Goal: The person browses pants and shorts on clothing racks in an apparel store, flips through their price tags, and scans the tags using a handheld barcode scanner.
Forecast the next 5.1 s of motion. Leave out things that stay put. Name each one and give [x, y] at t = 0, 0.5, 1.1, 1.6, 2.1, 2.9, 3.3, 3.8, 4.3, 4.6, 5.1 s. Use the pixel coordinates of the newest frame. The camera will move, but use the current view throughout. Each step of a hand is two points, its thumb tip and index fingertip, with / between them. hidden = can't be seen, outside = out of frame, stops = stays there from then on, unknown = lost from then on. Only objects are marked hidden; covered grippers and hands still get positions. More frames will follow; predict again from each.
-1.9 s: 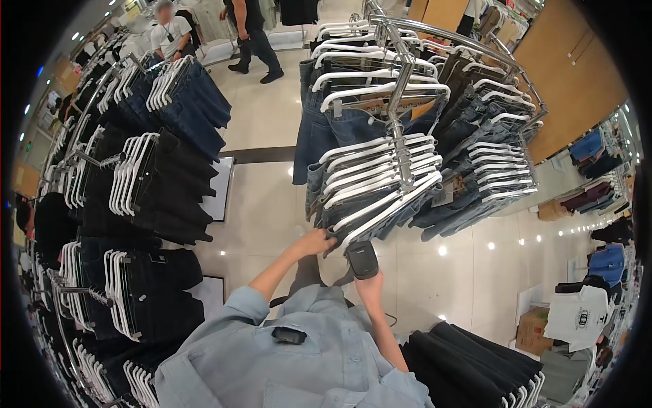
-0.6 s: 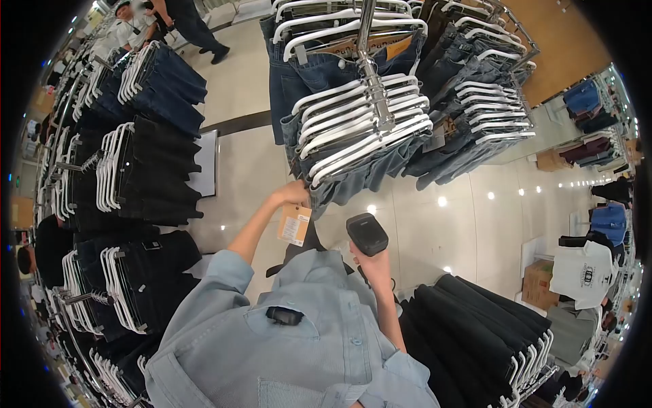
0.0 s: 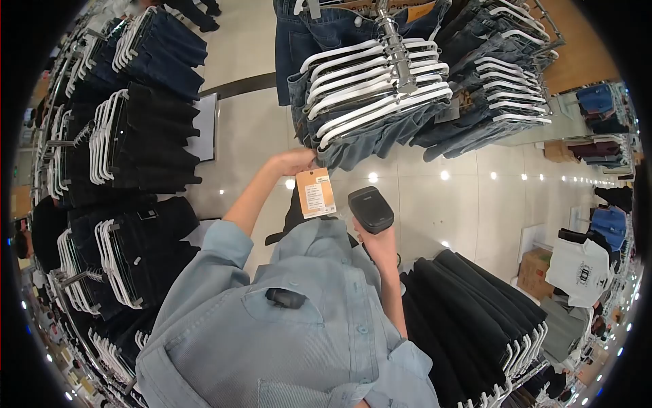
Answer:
black handheld barcode scanner: [371, 210] [356, 204] [341, 216] [327, 219] [344, 214] [343, 198] [366, 200] [372, 207] [374, 209] [375, 208] [370, 205]
orange and white price tag: [316, 193] [310, 177] [291, 183] [289, 186] [291, 184] [321, 203] [338, 209] [345, 215] [350, 210] [349, 208] [341, 204]
gray denim shorts on white hanger: [381, 131] [380, 130] [380, 128] [380, 131] [380, 130] [385, 128] [389, 135] [390, 129] [391, 133] [392, 129] [395, 136]
left hand: [322, 153]/[328, 161] [312, 148]/[314, 155] [311, 150]/[297, 157] [313, 153]/[299, 159] [313, 151]/[306, 156] [321, 166]/[319, 154] [332, 173]/[330, 161] [326, 176]/[334, 168] [314, 144]/[322, 137] [328, 151]/[336, 138] [328, 164]/[338, 143]
right hand: [354, 220]/[357, 221] [342, 216]/[346, 219] [334, 229]/[339, 226] [321, 237]/[327, 228] [333, 228]/[337, 227] [323, 214]/[331, 211] [350, 218]/[360, 213] [357, 223]/[365, 220] [363, 221]/[374, 221] [361, 219]/[374, 219] [355, 214]/[370, 215]

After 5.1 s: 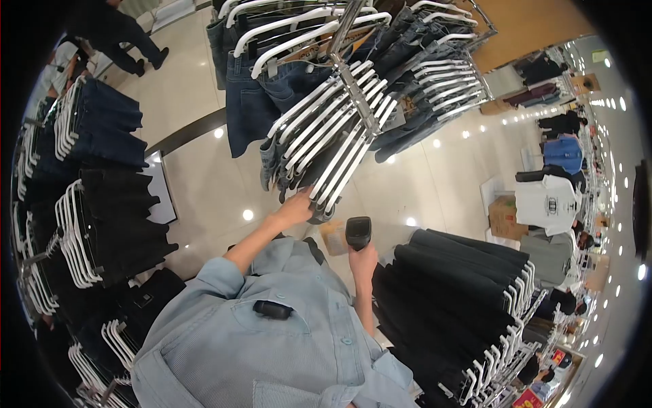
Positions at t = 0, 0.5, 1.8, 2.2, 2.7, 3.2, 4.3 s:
black handheld barcode scanner: [359, 232] [335, 240] [345, 251] [352, 235] [359, 234] [371, 248] [416, 253]
gray denim shorts on white hanger: [359, 163] [344, 175] [349, 163] stops
left hand: [310, 207]/[311, 184] [301, 193]/[308, 177] [341, 120]/[328, 93] [339, 106]/[323, 75] [339, 107]/[332, 81] [362, 143]/[349, 120] [368, 157]/[366, 138]
right hand: [349, 244]/[360, 240] [322, 247]/[325, 252] [327, 254]/[330, 256] [334, 241]/[336, 242] [343, 240]/[345, 240] [360, 250]/[357, 255] [407, 257]/[404, 257]

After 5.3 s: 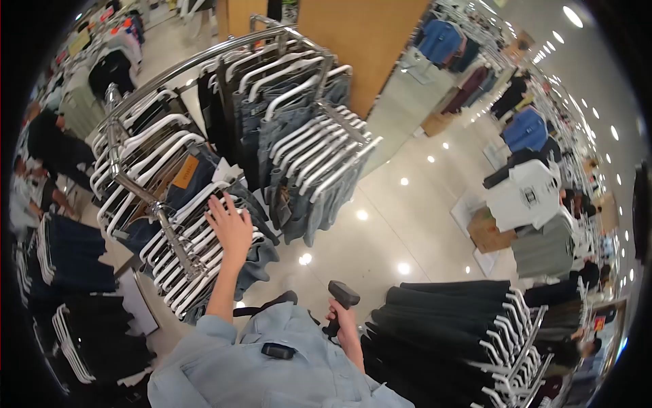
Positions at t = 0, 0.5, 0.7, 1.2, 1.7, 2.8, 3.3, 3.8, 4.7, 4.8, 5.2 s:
black handheld barcode scanner: [342, 296] [336, 264] [337, 263] [335, 245] [371, 222] [354, 236] [341, 234] [341, 229] [348, 231] stops
green and white price tag: [224, 173] [224, 173] [224, 173] [224, 173] [224, 173] [224, 173] [224, 173] [224, 173] [238, 192] stops
left hand: [242, 209]/[224, 193] [243, 215]/[227, 197] [246, 215]/[234, 196] [247, 213]/[234, 192] [203, 204]/[186, 201] [208, 208]/[193, 205] [224, 207]/[214, 198] [229, 194]/[220, 198] [228, 192]/[224, 202] [229, 191]/[224, 202] [230, 194]/[221, 196]
right hand: [330, 299]/[333, 301] [324, 270]/[327, 272] [326, 267]/[328, 270] [325, 252]/[329, 255] [365, 231]/[369, 234] [348, 246]/[352, 249] [337, 245]/[340, 247] [337, 240]/[340, 241] [343, 241]/[346, 243] stops

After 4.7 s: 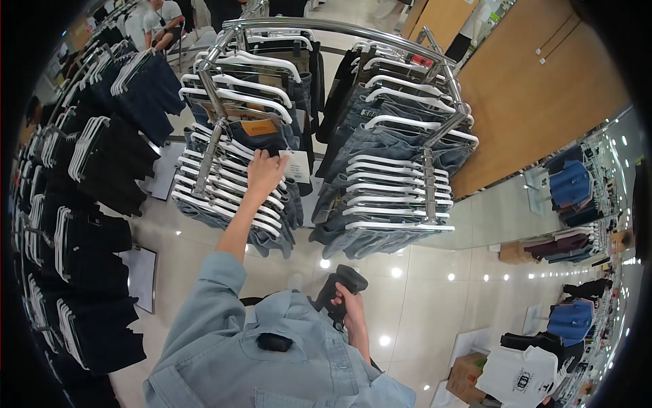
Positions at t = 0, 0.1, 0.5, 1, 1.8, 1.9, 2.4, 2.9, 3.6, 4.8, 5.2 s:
black handheld barcode scanner: [349, 279] [349, 279] [346, 280] [348, 281] [348, 281] [347, 281] [346, 279] [345, 279] [341, 274] [290, 236] [293, 234]
green and white price tag: [295, 166] [296, 166] [296, 163] [287, 148] [267, 166] [258, 167] [253, 166] [257, 165] [258, 167] [268, 172] [265, 170]
left hand: [286, 159]/[276, 164] [287, 160]/[277, 164] [286, 162]/[279, 158] [270, 149]/[274, 144] [261, 154]/[271, 143] [257, 150]/[270, 142] [249, 138]/[276, 144] [249, 137]/[274, 135] [249, 140]/[275, 142] [263, 161]/[276, 140] [260, 149]/[273, 138]
right hand: [338, 284]/[339, 287] [336, 284]/[338, 287] [333, 284]/[336, 287] [334, 285]/[336, 288] [335, 285]/[336, 287] [335, 285]/[336, 287] [334, 283]/[335, 286] [331, 283]/[333, 286] [327, 280]/[330, 283] [274, 250]/[277, 252] [277, 247]/[279, 249]

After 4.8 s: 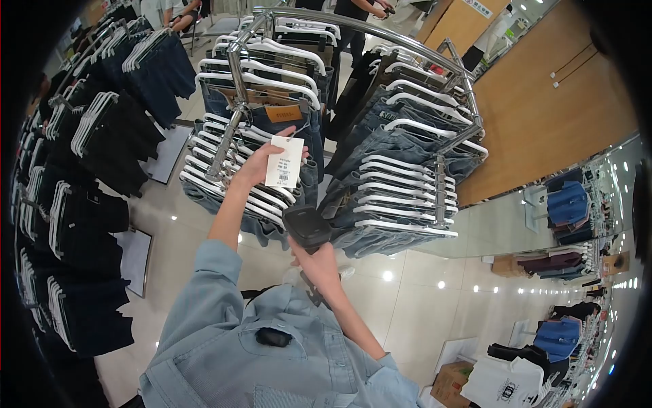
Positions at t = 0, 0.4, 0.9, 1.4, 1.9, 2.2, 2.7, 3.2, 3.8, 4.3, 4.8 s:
left hand: [284, 151]/[297, 131] [282, 138]/[294, 129] [280, 134]/[295, 131] [280, 134]/[295, 130] [280, 133]/[295, 129] [279, 134]/[294, 129] [277, 131]/[295, 129] [277, 131]/[294, 129] [280, 131]/[295, 128] [275, 128]/[296, 128] unknown

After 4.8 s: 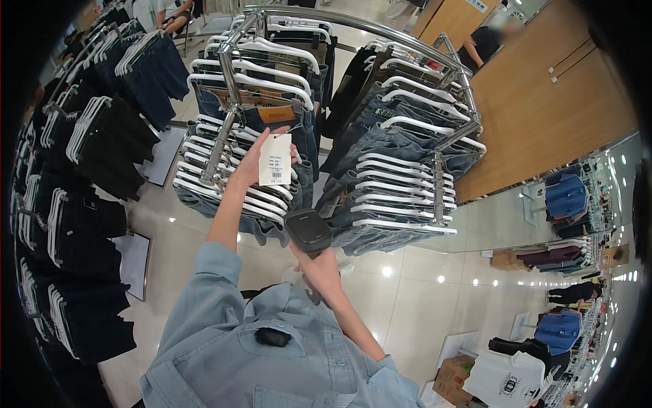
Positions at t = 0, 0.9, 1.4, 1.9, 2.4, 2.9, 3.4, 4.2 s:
black handheld barcode scanner: [309, 232] [309, 231] [309, 231] [315, 251] [344, 274] [342, 275] [340, 278] [338, 285]
green and white price tag: [275, 160] [276, 160] [276, 160] [276, 156] [268, 150] [303, 163] [313, 153] [310, 149]
right hand: [291, 244]/[293, 243] [291, 243]/[293, 243] [291, 245]/[294, 243] [303, 260]/[303, 264] [333, 277]/[334, 282] [330, 281]/[330, 283] [326, 283]/[329, 287] [326, 289]/[326, 295]

